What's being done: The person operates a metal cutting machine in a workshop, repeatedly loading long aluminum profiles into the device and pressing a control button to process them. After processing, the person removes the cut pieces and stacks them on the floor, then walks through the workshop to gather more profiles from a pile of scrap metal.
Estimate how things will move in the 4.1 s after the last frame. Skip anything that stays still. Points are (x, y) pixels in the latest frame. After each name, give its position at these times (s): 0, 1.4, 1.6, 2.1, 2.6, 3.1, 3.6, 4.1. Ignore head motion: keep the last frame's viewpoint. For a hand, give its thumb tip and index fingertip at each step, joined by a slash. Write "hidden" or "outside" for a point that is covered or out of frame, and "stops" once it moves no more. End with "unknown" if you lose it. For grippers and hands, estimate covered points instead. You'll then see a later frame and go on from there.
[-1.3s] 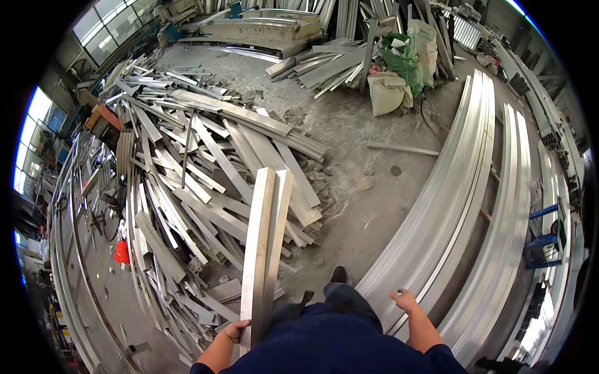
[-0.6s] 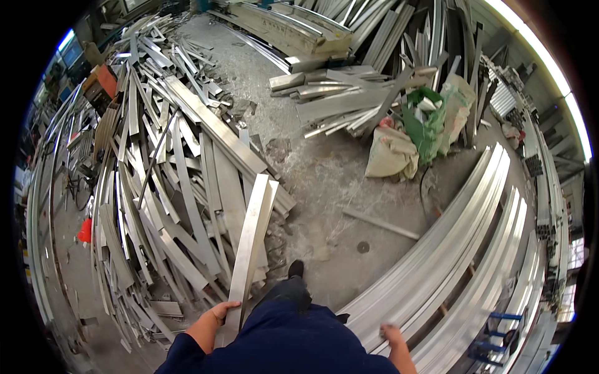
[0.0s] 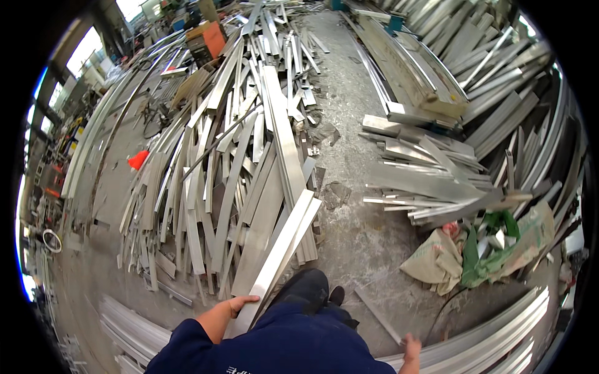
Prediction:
bunch of silver aluminum profiles: (274, 259) (232, 152) (214, 149) (192, 163) (208, 183) (200, 190) (203, 179) (219, 154)
brown rectangular metal tube: hidden (223, 126) (223, 126) (223, 126) (223, 126) (219, 124) (240, 109) (274, 104)
left hand: (259, 298)/(263, 305) (258, 161)/(269, 174) (246, 155)/(253, 169) (210, 164)/(212, 179) (205, 182)/(199, 192) (203, 186)/(200, 198) (217, 186)/(218, 198) (226, 165)/(229, 174)
right hand: (407, 336)/(405, 339) (349, 109)/(350, 114) (327, 117)/(328, 122) (251, 125)/(255, 129) (213, 146)/(220, 145) (213, 138)/(214, 139) (238, 109)/(241, 112) (325, 105)/(323, 109)

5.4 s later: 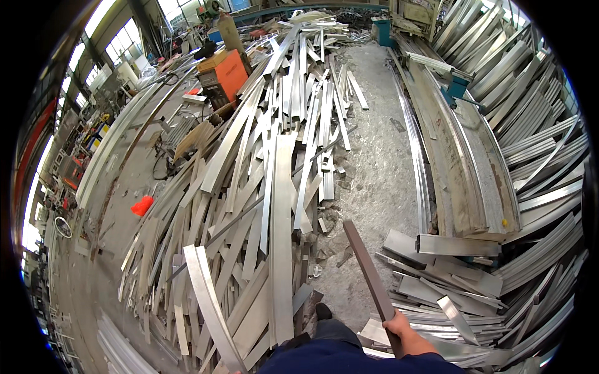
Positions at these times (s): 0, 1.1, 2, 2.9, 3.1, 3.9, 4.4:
bunch of silver aluminum profiles: (211, 313) (179, 323) hidden (292, 260) (282, 273) (243, 327) (240, 333)
brown rectangular metal tube: (374, 285) (337, 292) (270, 304) (308, 253) (297, 265) (253, 320) (246, 326)
left hand: (237, 364)/(233, 360) outside/(198, 364) unknown
right hand: (384, 325)/(392, 312) (304, 329)/(304, 319) (263, 346)/(270, 349) (302, 304)/(307, 313) (328, 285)/(333, 293) (389, 294)/(393, 293) (404, 295)/(404, 302)

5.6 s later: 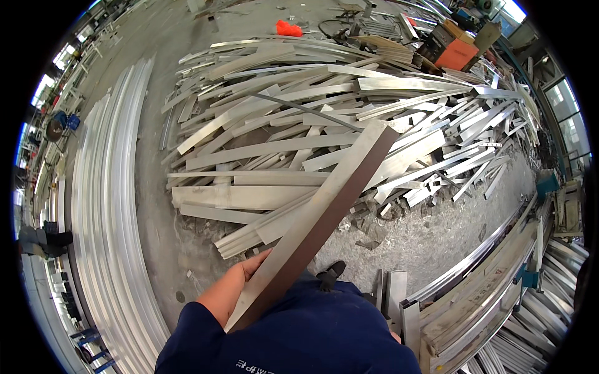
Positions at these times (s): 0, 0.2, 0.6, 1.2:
black smartphone: hidden hidden (411, 329) (473, 299)
right hand: (376, 333)/(378, 328) (374, 327)/(376, 320) (426, 332)/(429, 325) (477, 317)/(467, 291)

